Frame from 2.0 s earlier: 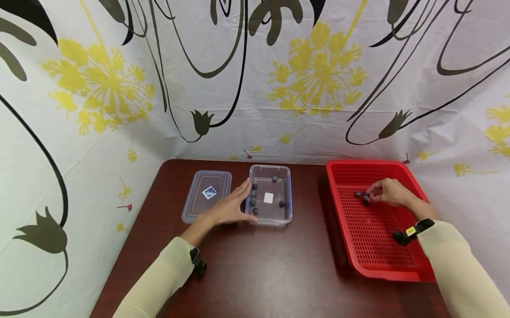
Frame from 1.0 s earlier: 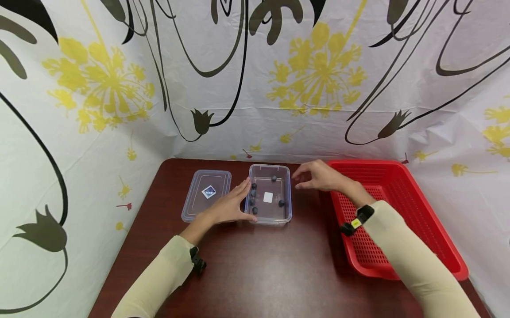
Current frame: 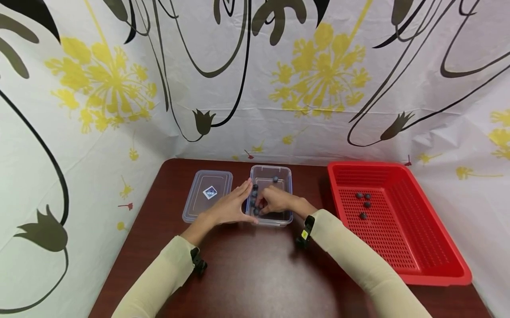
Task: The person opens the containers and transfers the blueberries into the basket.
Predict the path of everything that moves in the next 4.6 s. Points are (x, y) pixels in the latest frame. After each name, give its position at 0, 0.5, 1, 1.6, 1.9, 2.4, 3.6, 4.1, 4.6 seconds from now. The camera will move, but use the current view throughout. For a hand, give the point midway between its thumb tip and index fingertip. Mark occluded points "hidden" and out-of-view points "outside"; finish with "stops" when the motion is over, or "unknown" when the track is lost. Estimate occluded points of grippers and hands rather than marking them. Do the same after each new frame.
blueberry: (257, 211) (257, 212) (272, 200) (324, 185) (347, 188) (359, 202) hidden (360, 205) (360, 205)
right hand: (263, 211) (262, 211) (279, 201) (329, 188) (352, 191) (366, 203) (306, 182) (272, 193) (261, 203)

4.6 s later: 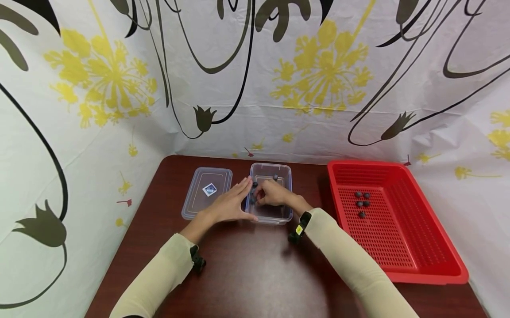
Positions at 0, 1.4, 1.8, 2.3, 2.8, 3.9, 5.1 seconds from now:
blueberry: (254, 200) (301, 178) (337, 180) (362, 191) (363, 198) hidden (360, 199)
right hand: (261, 201) (305, 182) (340, 184) (366, 193) (371, 199) (301, 179) (262, 194)

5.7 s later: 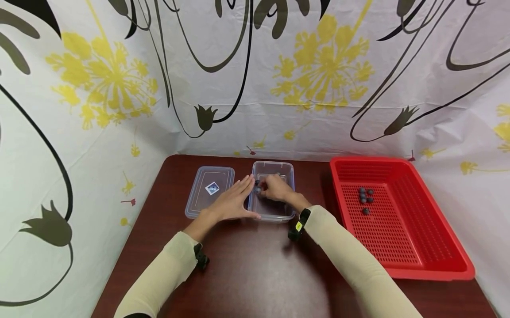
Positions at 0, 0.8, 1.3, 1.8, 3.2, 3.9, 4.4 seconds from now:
blueberry: (258, 189) (294, 180) (333, 176) (367, 184) (379, 199) stops
right hand: (265, 190) (299, 181) (338, 178) (372, 185) (339, 173) (276, 179) (265, 183)

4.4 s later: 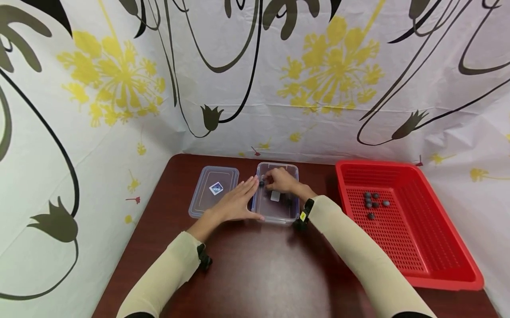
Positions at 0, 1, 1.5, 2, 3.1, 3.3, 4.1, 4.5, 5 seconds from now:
blueberry: (262, 184) (271, 182) (296, 181) (338, 178) (379, 200) stops
right hand: (269, 184) (276, 182) (301, 183) (344, 180) (386, 198) (385, 197) (327, 177) (293, 176) (278, 180)

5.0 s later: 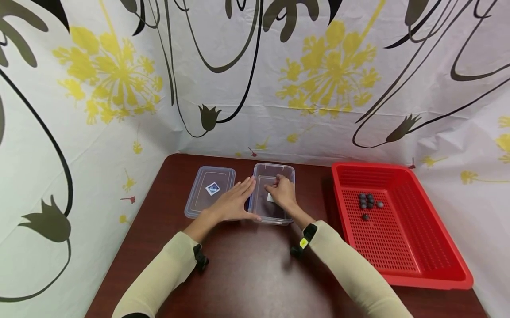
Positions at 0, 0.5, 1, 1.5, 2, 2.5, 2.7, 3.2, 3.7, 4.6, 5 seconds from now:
blueberry: (278, 178) (278, 178) (277, 178) (276, 178) (273, 177) (271, 175) (270, 175) (289, 163) (358, 173) (379, 211) (378, 216)
right hand: (275, 181) (276, 180) (277, 181) (277, 178) (276, 177) (275, 178) (274, 174) (294, 161) (360, 175) (384, 212) (378, 200)

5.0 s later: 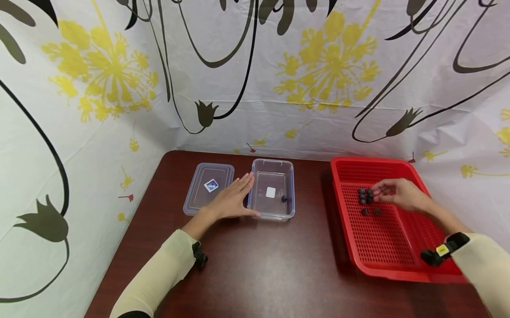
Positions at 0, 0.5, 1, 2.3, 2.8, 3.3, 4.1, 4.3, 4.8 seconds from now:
blueberry: (284, 199) (284, 199) (284, 199) (284, 199) (286, 205) (285, 208) (281, 205) (281, 202) (296, 191)
right hand: (378, 196) (328, 182) (291, 186) (288, 202) (290, 204) (291, 209) (286, 205) (286, 201) (303, 191)

